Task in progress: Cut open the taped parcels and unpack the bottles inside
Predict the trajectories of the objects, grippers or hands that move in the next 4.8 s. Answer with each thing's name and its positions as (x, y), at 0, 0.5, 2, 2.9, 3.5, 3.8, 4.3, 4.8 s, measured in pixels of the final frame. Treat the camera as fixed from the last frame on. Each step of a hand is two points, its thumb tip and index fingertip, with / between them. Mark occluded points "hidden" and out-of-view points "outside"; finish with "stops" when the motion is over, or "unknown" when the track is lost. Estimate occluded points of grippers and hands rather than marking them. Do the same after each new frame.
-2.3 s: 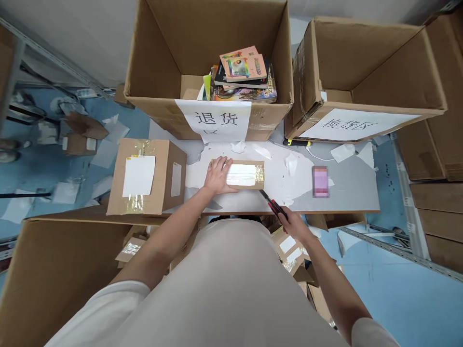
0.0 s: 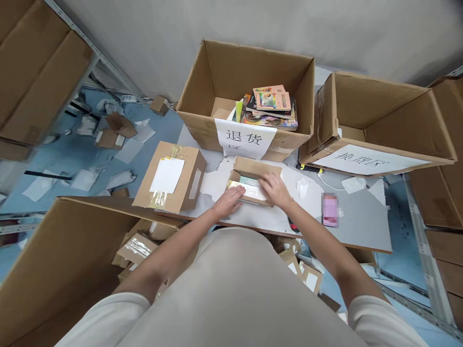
mint green and white product box: (249, 181) (249, 181) (246, 182) (252, 182) (248, 187) (251, 181) (254, 179) (285, 179)
left hand: (242, 205)/(247, 192) (226, 197)/(235, 180) (245, 205)/(230, 178) (244, 204)/(231, 177) (244, 203)/(230, 176) (245, 204)/(231, 177) (243, 206)/(232, 175) (245, 192)/(232, 165)
right hand: (262, 187)/(259, 179) (267, 203)/(263, 198) (261, 186)/(256, 181) (266, 194)/(257, 192) (267, 195)/(261, 181) (256, 189)/(254, 172) (260, 189)/(254, 175) (297, 197)/(291, 175)

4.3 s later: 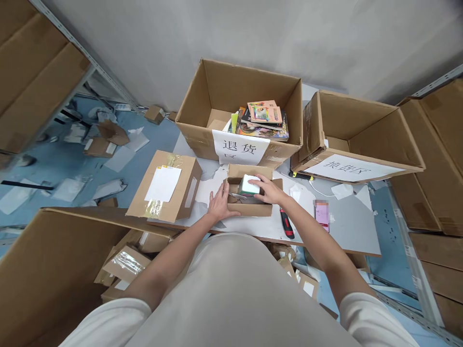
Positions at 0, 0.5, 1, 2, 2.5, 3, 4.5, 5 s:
mint green and white product box: (250, 186) (280, 186) (250, 221) (252, 222) (252, 224) (251, 229) hidden hidden
light blue bottle: hidden hidden hidden (251, 220) (251, 220) (249, 224) (279, 191) (288, 197)
left hand: (239, 213)/(228, 183) (241, 200)/(229, 173) (238, 218)/(240, 195) (248, 230)/(249, 210) (248, 230)/(250, 209) (249, 232)/(250, 209) (257, 211)/(267, 207) (283, 230)/(267, 212)
right hand: (256, 196)/(249, 183) (290, 202)/(284, 183) (255, 233)/(249, 220) (256, 248)/(250, 242) (259, 230)/(261, 227) (253, 223)/(243, 217) (302, 164)/(289, 152) (308, 179)/(297, 159)

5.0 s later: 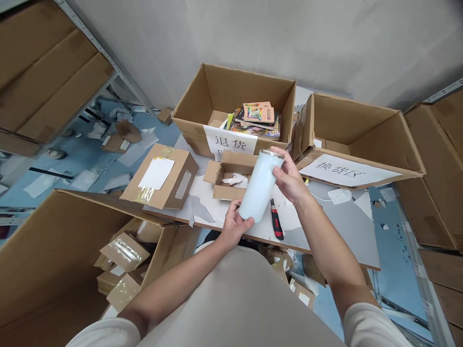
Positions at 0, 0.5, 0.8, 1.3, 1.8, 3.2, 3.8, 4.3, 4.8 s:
mint green and white product box: hidden hidden hidden hidden hidden (233, 227) (232, 219) (236, 215) (238, 216)
light blue bottle: (260, 186) (260, 187) (256, 186) (244, 189) (234, 193) (238, 217) (235, 214) (237, 212) hidden
left hand: (254, 219)/(245, 203) (250, 218)/(244, 201) (241, 214)/(242, 201) (220, 216)/(231, 201) (206, 210)/(231, 211) (233, 232)/(239, 201) (233, 230)/(235, 197) (234, 228)/(234, 197) (234, 222)/(234, 201)
right hand: (275, 167)/(272, 150) (278, 166)/(280, 156) (276, 166)/(280, 155) (262, 166)/(272, 160) (252, 169)/(256, 160) (241, 238)/(242, 209) (233, 229)/(231, 210) (242, 219)/(241, 206) (240, 223)/(246, 205)

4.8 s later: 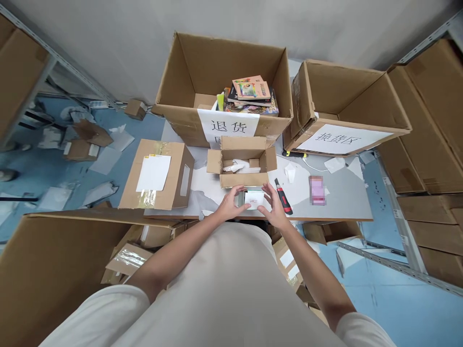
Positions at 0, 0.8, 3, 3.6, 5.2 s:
small taped cardboard parcel: (243, 162) (243, 162) (242, 162) (241, 184) (332, 290)
left hand: (250, 205)/(245, 186) (240, 205)/(240, 186) (228, 180)/(224, 175) (216, 198)/(218, 190) (309, 272)/(318, 258)
right hand: (257, 205)/(259, 187) (252, 210)/(251, 198) unknown

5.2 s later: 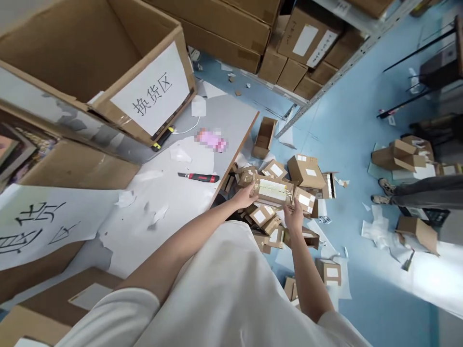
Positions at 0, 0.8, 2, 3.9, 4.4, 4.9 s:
larger taped cardboard parcel with white label: (61, 308) (61, 308) (61, 308) outside (152, 218) (155, 214)
left hand: (259, 199)/(256, 182) (156, 235)/(138, 229) (176, 161)/(176, 154) outside (104, 268)/(109, 254) (136, 269)/(125, 260)
right hand: (287, 204)/(291, 197) (170, 214)/(159, 206) (173, 161)/(173, 156) (54, 296)/(46, 291) (178, 204)/(181, 196) (188, 210)/(180, 192)

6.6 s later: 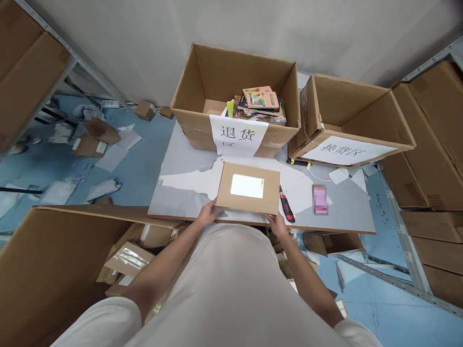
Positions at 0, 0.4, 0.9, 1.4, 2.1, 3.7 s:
red and black utility knife: (286, 205) (286, 205) (286, 205) (286, 205) (286, 205) (276, 171)
left hand: (222, 211)/(223, 202) (220, 195)/(217, 200) (215, 183)/(218, 185) (222, 193)/(220, 197) (218, 212)/(221, 197) (233, 208)/(237, 197)
right hand: (267, 217)/(266, 208) (279, 202)/(275, 204) (284, 193)/(278, 188) (277, 199)/(274, 199) (272, 216)/(274, 200) (272, 185)/(265, 171)

